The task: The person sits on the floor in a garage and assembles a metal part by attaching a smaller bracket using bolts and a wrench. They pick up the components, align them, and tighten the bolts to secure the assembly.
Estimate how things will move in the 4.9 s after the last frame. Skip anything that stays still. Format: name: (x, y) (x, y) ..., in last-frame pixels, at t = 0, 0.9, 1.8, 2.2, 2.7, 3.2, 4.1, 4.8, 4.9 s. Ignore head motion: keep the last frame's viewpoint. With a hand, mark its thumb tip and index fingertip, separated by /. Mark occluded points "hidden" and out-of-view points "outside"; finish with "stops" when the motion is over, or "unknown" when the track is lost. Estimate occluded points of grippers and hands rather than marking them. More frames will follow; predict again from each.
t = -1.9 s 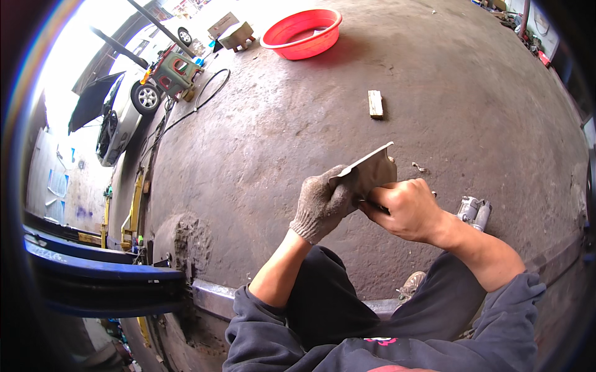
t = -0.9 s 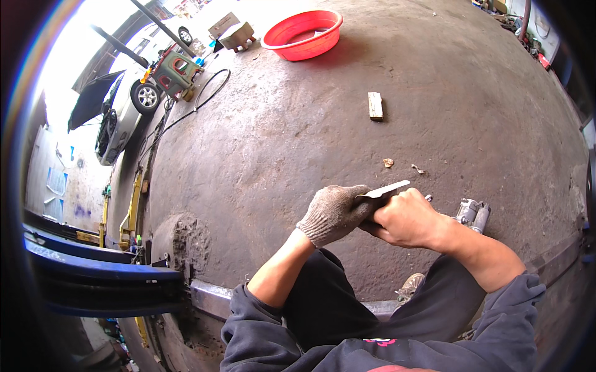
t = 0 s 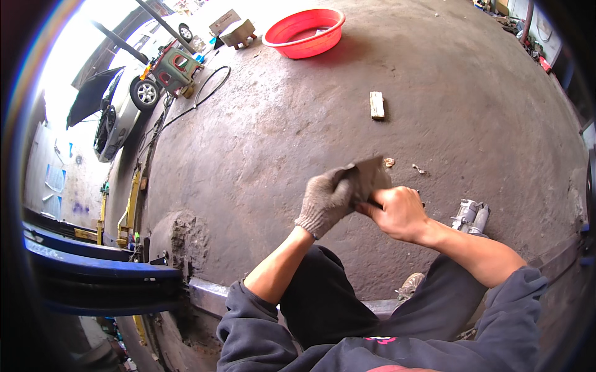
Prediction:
stamped metal heat shield: (370, 175) (341, 146) (363, 161) (354, 153) (342, 143) (370, 159) (379, 173) (364, 157) (357, 151)
offset ring wrench: (372, 204) (349, 178) (361, 193) (354, 185) (349, 186) (375, 196) hidden (373, 185) (371, 180)
left hand: (350, 177)/(353, 174) (309, 147)/(322, 154) (345, 166)/(348, 173) (328, 149)/(336, 160) (310, 146)/(320, 152) (343, 157)/(350, 174) (366, 180)/(363, 186) (342, 153)/(351, 168) (333, 146)/(342, 163)
right hand: (359, 207)/(379, 210) (340, 184)/(353, 194) (355, 195)/(371, 196) (351, 184)/(360, 193) (350, 181)/(350, 203) (366, 197)/(381, 198) (377, 212)/(387, 209) (361, 191)/(378, 191) (359, 183)/(375, 183)

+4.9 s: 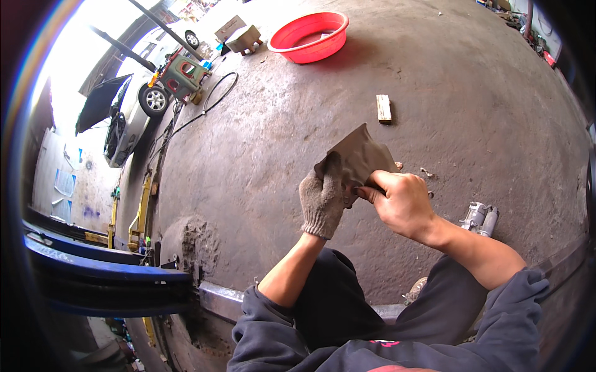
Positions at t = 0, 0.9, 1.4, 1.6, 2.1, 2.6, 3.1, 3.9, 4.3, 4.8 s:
stamped metal heat shield: (359, 158) (377, 171) (374, 167) (371, 164) (353, 153) (341, 151) (347, 155) (326, 148) (348, 154) (365, 171)
offset ring wrench: (372, 187) hidden hidden hidden (360, 200) (362, 195) (368, 194) (354, 195) (371, 198) (386, 203)
left hand: (334, 154)/(344, 170) (354, 180)/(356, 183) (351, 173)/(353, 181) (339, 168)/(346, 178) (314, 161)/(329, 167) (312, 160)/(324, 164) (350, 172)/(352, 193) (326, 161)/(351, 174) (352, 170)/(361, 187) (369, 199)/(364, 210)
right hand: (361, 190)/(377, 190) (370, 209)/(382, 205) (367, 204)/(382, 201) (365, 197)/(371, 201) (363, 202)/(358, 206) (363, 204)/(370, 211) (371, 201)/(376, 211) (355, 202)/(354, 215) (376, 205)/(381, 204) (385, 211)/(399, 207)

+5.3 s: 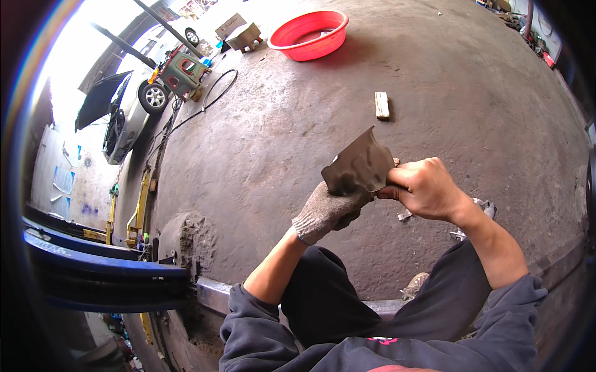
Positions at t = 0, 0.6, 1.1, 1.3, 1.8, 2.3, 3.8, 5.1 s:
stamped metal heat shield: (359, 165) (357, 163) (352, 164) (355, 166) (355, 144) (393, 176) (389, 167) (344, 151)
offset ring wrench: (386, 188) (366, 199) (370, 199) (370, 203) (387, 177) (411, 142) (427, 124) (371, 174)
left hand: (368, 193)/(366, 198) (356, 180)/(352, 195) (349, 176)/(346, 197) (349, 176)/(347, 196) (367, 173)/(363, 181) (358, 193)/(365, 166) (344, 183)/(355, 158) (336, 150)/(368, 172)
right hand: (380, 195)/(401, 188) (374, 201)/(387, 204) (377, 208)/(389, 211) (372, 210)/(384, 220) (394, 176)/(408, 183) (431, 140)/(420, 172) (429, 140)/(409, 147) (374, 178)/(389, 199)

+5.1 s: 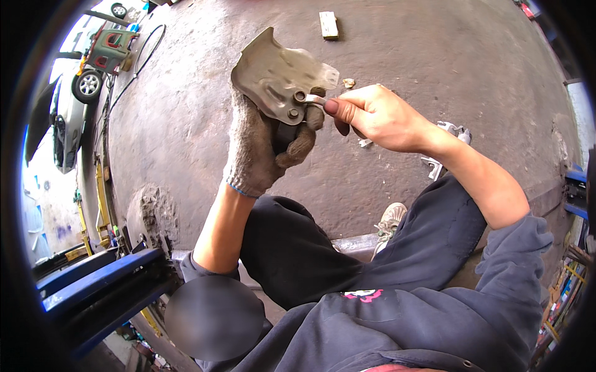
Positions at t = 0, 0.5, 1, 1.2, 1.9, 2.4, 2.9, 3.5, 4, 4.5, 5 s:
stamped metal heat shield: (277, 76) (285, 77) (303, 68) (288, 62) (244, 103) (266, 146) (272, 130) (279, 112) (263, 105) (260, 95) (286, 75)
offset ring wrench: (320, 101) (326, 110) (333, 122) (330, 106) (404, 127) (418, 132) (414, 135) (404, 153) (385, 162) (393, 143) (409, 98)
small bent metal bracket: (365, 143) (365, 143) (365, 143) (365, 143) (365, 143) (365, 143) (365, 143) (365, 143) (365, 143) (367, 140) (378, 59)
small steel bolts: (381, 135) (381, 135) (381, 135) (381, 135) (381, 135) hidden hidden hidden (386, 137) (386, 130) (386, 113)
left hand: (266, 77)/(315, 99) (276, 86)/(307, 112) (294, 94)/(296, 118) (284, 89)/(297, 94) (251, 119)/(258, 127) (259, 162)/(255, 174) (248, 144)/(250, 155) (244, 136)/(249, 140) (230, 140)/(244, 135) (229, 144)/(247, 139) (245, 123)/(265, 119)
right hand: (324, 107)/(348, 131) (334, 118)/(354, 145) (336, 123)/(350, 162) (334, 106)/(352, 139) (389, 108)/(391, 109) (379, 127)/(385, 111) (378, 126)/(386, 117) (381, 125)/(384, 125) (381, 129)/(381, 135) (370, 132)/(374, 136) (386, 53)/(377, 56)

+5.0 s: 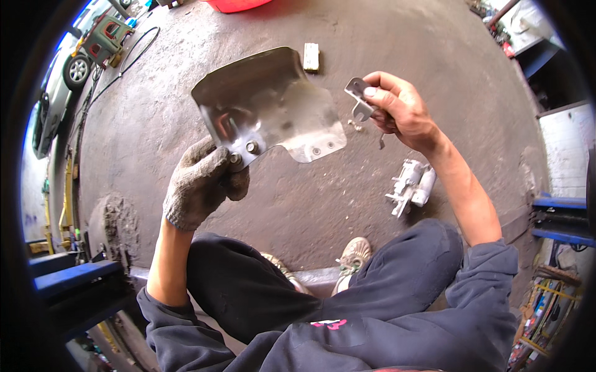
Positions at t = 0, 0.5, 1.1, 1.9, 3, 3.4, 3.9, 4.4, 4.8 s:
stamped metal heat shield: (268, 104) (230, 69) (224, 90) (222, 111) (256, 102) (245, 98) (231, 93) (242, 101) (243, 104)
offset ring wrench: (383, 138) hidden hidden hidden (333, 196) (335, 187) (338, 175) (344, 172) (349, 169)
small bent metal bracket: (359, 99) (363, 73) (331, 75) (306, 113) (305, 150) (296, 139) (300, 127) (297, 136) (294, 141)
small steel bolts: (370, 145) (417, 77) (372, 112) (340, 121) (334, 146) (337, 147) (362, 136) (353, 145) (352, 146)
left hand: (222, 147)/(241, 146) (216, 130)/(234, 114) (245, 168)/(255, 137) (247, 158)/(264, 131) (255, 134)/(276, 132) (247, 134)/(271, 122) (232, 127)/(256, 122) (242, 132)/(268, 119) (244, 132)/(268, 120)
right hand: (367, 93)/(357, 95) (362, 63)/(368, 46) (338, 88)/(337, 67) (312, 110)/(312, 92) (311, 106)/(318, 141) (280, 175)/(300, 122) (305, 143)/(310, 108) (298, 160)/(308, 118) (295, 158)/(309, 120)

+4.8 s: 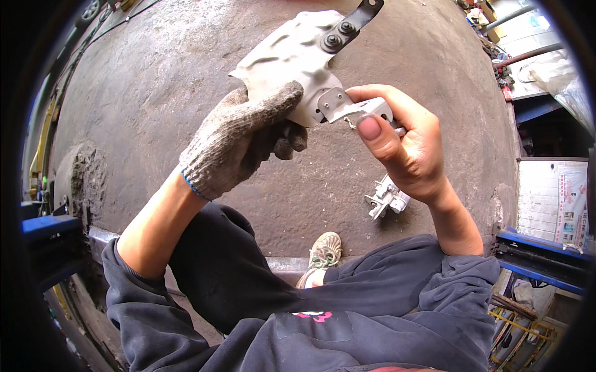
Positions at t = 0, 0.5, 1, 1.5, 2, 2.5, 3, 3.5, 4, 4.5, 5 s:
stamped metal heat shield: (291, 60) (289, 54) (295, 55) (287, 57) (287, 59) (285, 54) (272, 50) (295, 63) (305, 86) (310, 83) (302, 43)
offset ring wrench: (390, 152) (395, 150) (405, 139) (413, 128) (421, 117) (412, 114) (390, 139) (366, 165) (376, 158) (392, 142) hidden
small bent metal bracket: (350, 109) (372, 100) (365, 115) (375, 102) (328, 98) (323, 96) (316, 102) (321, 130) (307, 148) (301, 152) (281, 115)
small steel bolts: (399, 131) (424, 122) (405, 128) (417, 129) (407, 131) (397, 133) (388, 135) (382, 132) (386, 137) (390, 143) (395, 149)
left hand: (291, 87)/(303, 87) (288, 87)/(308, 82) (292, 94)/(310, 89) (283, 78)/(305, 100) (289, 81)/(310, 88) (286, 101)/(302, 112) (287, 109)/(295, 102) (305, 129)/(307, 115) (287, 134)/(299, 91) (289, 142)/(298, 110) (269, 103)/(264, 86)
right hand: (348, 126)/(353, 98) (377, 115)/(372, 97) (350, 148)/(361, 98) (353, 149)/(376, 77) (347, 131)/(326, 102) (339, 133)/(314, 113) (351, 125)/(355, 83) (334, 128)/(333, 126) (384, 81)/(352, 104) (387, 75)/(373, 104) (335, 128)/(356, 103)

